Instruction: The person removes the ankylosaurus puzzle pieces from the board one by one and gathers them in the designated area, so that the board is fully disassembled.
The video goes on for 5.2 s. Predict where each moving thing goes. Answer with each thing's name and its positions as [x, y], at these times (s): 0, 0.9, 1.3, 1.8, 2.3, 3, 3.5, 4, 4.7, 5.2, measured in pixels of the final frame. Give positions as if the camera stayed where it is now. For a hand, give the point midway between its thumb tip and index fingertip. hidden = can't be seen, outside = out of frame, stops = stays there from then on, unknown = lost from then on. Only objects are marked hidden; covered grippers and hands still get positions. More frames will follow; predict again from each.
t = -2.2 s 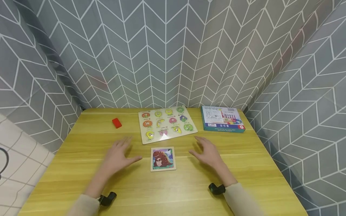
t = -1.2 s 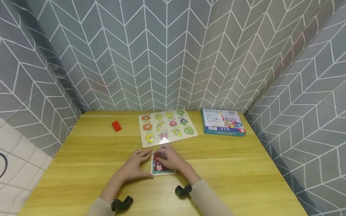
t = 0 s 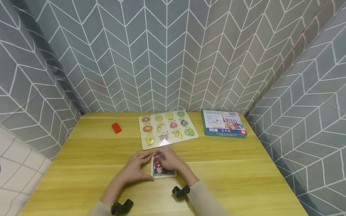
maroon and purple corner puzzle piece: [157, 159] [157, 158] [158, 158] [179, 149] stops
right hand: [156, 159] [153, 159] [155, 157] [177, 150] [178, 150] [170, 147] [158, 157] stops

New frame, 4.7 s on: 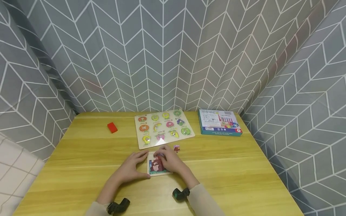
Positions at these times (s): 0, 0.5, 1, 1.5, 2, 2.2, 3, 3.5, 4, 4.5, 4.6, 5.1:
maroon and lilac edge puzzle piece: [159, 157] [159, 156] [160, 156] [160, 156] [161, 156] [160, 156] [160, 155] [185, 145] [186, 147] stops
right hand: [155, 157] [155, 156] [155, 157] [156, 156] [156, 156] [157, 156] [157, 154] [184, 145] [186, 148] stops

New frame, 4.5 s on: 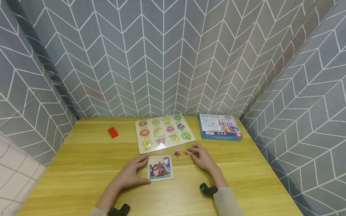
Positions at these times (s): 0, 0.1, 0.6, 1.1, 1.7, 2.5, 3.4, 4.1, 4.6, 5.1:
white and blue corner puzzle piece: [167, 161] [167, 161] [167, 161] [167, 161] [166, 161] [166, 160] [167, 160] [178, 152] [199, 151] [198, 152]
right hand: [187, 153] [187, 153] [187, 152] [169, 154] [162, 164] [162, 161] [165, 160] [178, 152] [198, 150] [196, 151]

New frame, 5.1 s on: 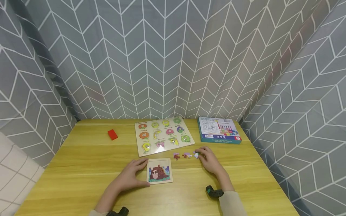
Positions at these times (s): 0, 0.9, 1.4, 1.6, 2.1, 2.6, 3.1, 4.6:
right hand: [195, 154] [192, 150] [157, 159] [152, 163] [152, 170] [153, 170] [153, 171] [150, 171]

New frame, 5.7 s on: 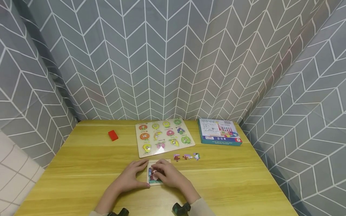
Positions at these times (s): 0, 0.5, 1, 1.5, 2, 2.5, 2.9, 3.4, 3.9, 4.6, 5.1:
dinosaur face puzzle piece: [153, 172] [161, 165] [180, 162] [179, 166] stops
right hand: [150, 171] [158, 165] [179, 162] [177, 167] [177, 167] [177, 165] [163, 161] [155, 170] [156, 173] stops

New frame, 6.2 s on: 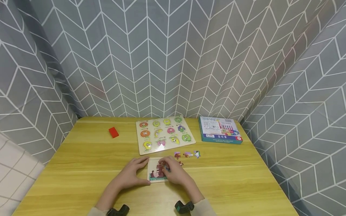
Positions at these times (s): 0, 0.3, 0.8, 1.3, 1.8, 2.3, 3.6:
maroon dinosaur body puzzle piece: [161, 167] [161, 167] [161, 167] [169, 158] [190, 161] [189, 163] hidden
right hand: [158, 168] [157, 169] [157, 167] [168, 158] [189, 162] [188, 164] [170, 164]

